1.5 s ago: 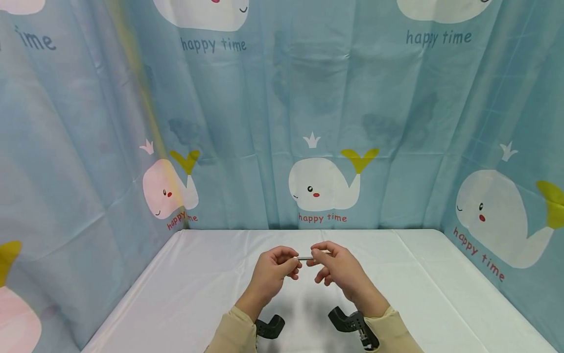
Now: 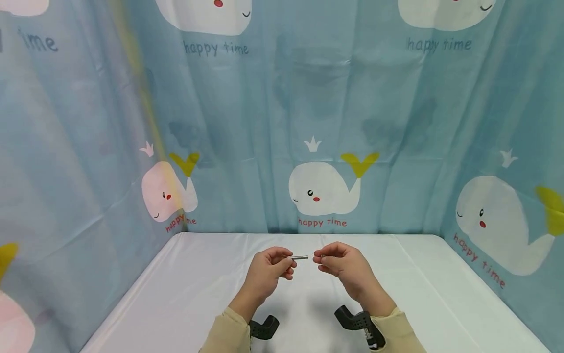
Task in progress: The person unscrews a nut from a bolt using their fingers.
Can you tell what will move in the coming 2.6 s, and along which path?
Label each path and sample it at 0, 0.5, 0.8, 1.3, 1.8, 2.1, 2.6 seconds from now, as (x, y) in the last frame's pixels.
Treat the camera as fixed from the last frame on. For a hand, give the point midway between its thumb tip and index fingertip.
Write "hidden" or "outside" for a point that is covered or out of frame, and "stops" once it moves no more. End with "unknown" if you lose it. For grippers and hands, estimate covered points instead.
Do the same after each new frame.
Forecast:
silver metal bolt: (299, 258) (288, 257) (289, 265) (290, 279) stops
small silver nut: (319, 258) (329, 248) (331, 258) (333, 272) (334, 274) stops
left hand: (288, 260) (278, 259) (279, 268) (280, 280) stops
right hand: (315, 258) (326, 248) (329, 257) (331, 271) stops

